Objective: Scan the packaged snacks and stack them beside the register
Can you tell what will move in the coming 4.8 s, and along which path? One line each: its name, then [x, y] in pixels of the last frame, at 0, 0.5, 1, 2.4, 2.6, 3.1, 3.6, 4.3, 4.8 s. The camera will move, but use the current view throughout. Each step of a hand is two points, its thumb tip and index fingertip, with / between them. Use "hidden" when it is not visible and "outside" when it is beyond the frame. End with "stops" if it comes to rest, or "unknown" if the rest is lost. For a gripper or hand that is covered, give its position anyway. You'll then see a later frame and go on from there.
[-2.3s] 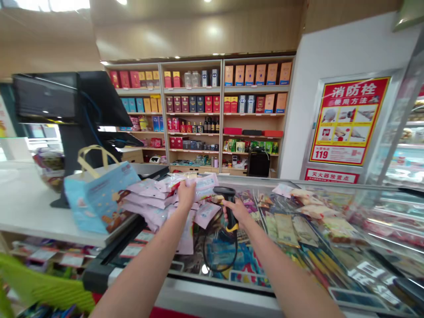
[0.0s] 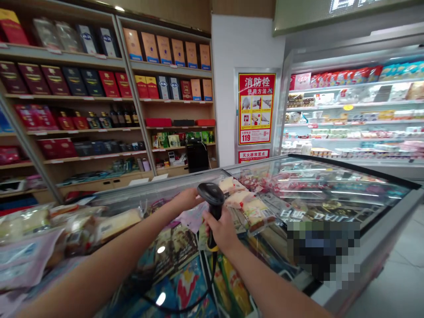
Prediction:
black and yellow barcode scanner: [213, 205] [212, 208] [210, 212] [206, 225] [206, 226] [200, 238] [197, 242] [193, 248] [154, 246]
pink snack packet: [193, 216] [193, 216] [173, 234] [154, 294] [154, 270] [165, 248] [145, 224] [148, 223] [100, 231]

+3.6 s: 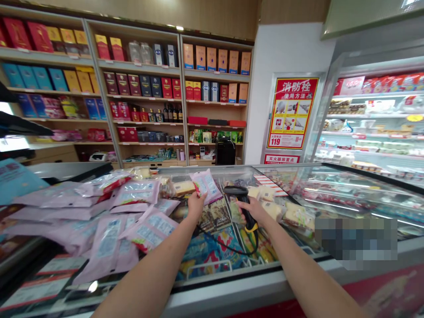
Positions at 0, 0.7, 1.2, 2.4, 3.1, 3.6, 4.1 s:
black and yellow barcode scanner: [242, 203] [239, 207] [216, 198] [255, 184] [256, 185] [248, 195] [246, 197]
pink snack packet: [206, 186] [207, 187] [183, 184] [167, 196] stops
bread slice in clear wrapper: [254, 193] [254, 193] [254, 193] [240, 193] [230, 189] [221, 189] [220, 190]
left hand: [206, 194]/[205, 193] [207, 195]/[207, 194] [178, 186]/[176, 183] [234, 190]/[228, 193] [224, 189]/[221, 183] [213, 185]/[210, 185] [213, 185]/[211, 187]
right hand: [235, 204]/[239, 205] [231, 208]/[236, 209] [207, 196]/[213, 200] [248, 182]/[251, 186] [250, 183]/[253, 186] [239, 194]/[244, 195] [237, 197]/[244, 199]

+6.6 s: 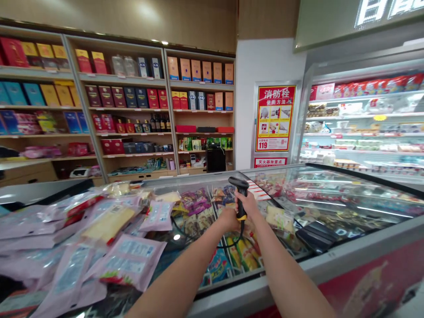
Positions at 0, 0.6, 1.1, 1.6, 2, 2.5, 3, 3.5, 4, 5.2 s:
black and yellow barcode scanner: [240, 194] [237, 197] [233, 201] [232, 203] [230, 204] [230, 204] [213, 202] [160, 208] [146, 210] [229, 190]
bread slice in clear wrapper: [240, 215] [214, 199] [214, 198] [207, 197] [207, 198] [207, 197] [192, 195] [130, 197] [110, 202] [114, 206]
left hand: [243, 230]/[240, 224] [206, 203]/[209, 195] [211, 201]/[210, 198] [203, 196]/[202, 197] [202, 196]/[202, 197] [202, 196]/[201, 198] [187, 194]/[186, 194] [127, 197]/[127, 197] [104, 206]/[105, 190] unknown
right hand: [232, 192]/[237, 194] [229, 194]/[235, 199] [226, 198]/[231, 201] [224, 203]/[229, 205] [223, 205]/[229, 206] [223, 205]/[228, 206] [206, 202]/[212, 207] [147, 210]/[157, 211] [134, 211]/[144, 211] [222, 193]/[227, 192]

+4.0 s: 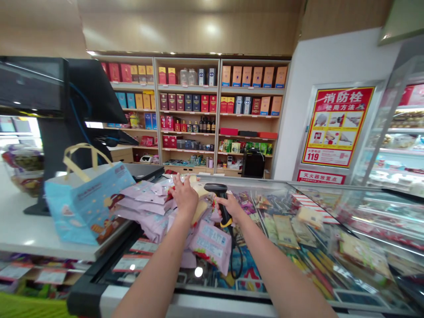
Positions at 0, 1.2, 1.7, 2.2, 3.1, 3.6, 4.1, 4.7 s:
black and yellow barcode scanner: [220, 200] [291, 199] [294, 202] [292, 206] [284, 211] [279, 208] [229, 194] [232, 194]
bread slice in clear wrapper: [310, 216] hidden [271, 212] [264, 207] [254, 200] [249, 196] [200, 177] [196, 185]
right hand: [213, 198]/[216, 200] [284, 200]/[287, 200] [287, 200]/[289, 202] [283, 202]/[287, 207] [277, 211]/[281, 214] [271, 206]/[275, 210] [222, 194]/[226, 197] [223, 193]/[228, 197]

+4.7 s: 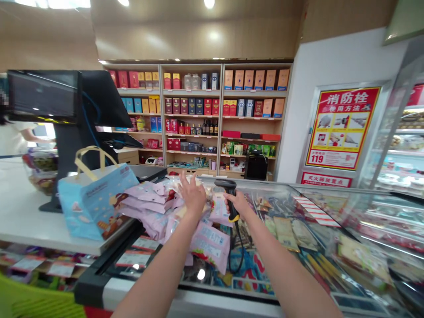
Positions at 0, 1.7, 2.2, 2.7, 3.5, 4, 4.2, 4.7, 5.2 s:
black and yellow barcode scanner: [229, 195] [306, 208] [304, 212] [299, 215] [292, 223] [268, 212] [245, 210] [231, 217] [252, 214]
bread slice in clear wrapper: [195, 186] [185, 184] stops
sandwich in clear wrapper with green label: [361, 256] [283, 208] [272, 197] [258, 198] [256, 199] [239, 190] [218, 189] [215, 214] [214, 214]
left hand: [200, 186]/[195, 174] [278, 206]/[274, 207] [266, 194]/[258, 183] [253, 203]/[248, 200] [252, 204]/[248, 200] [235, 193]/[229, 190] [213, 193]/[207, 189] [206, 208]/[213, 196] [243, 245]/[241, 226]
right hand: [221, 194]/[226, 198] [298, 207]/[301, 208] [296, 209]/[300, 211] [292, 212]/[295, 214] [282, 221]/[288, 224] [260, 209]/[265, 216] [238, 208]/[241, 210] [225, 216]/[227, 215] [245, 208]/[248, 214]

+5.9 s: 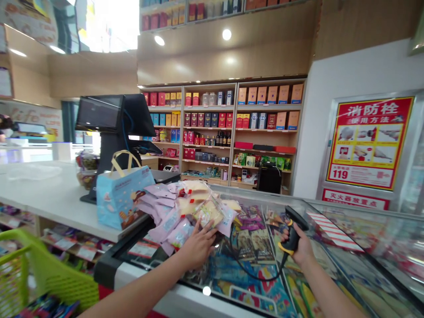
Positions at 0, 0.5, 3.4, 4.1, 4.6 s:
black and yellow barcode scanner: [293, 230] [288, 230] [205, 229] [265, 243] [268, 226]
pink snack packet: [180, 234] [175, 236] [159, 263] [166, 256] [165, 247]
sandwich in clear wrapper with green label: [209, 215] [207, 218] [183, 225] stops
left hand: [215, 249]/[220, 239] [209, 255]/[214, 249] unknown
right hand: [290, 222]/[289, 225] [284, 224]/[284, 227] [203, 244]/[201, 230] [255, 243]/[259, 243] [258, 224]/[263, 226]

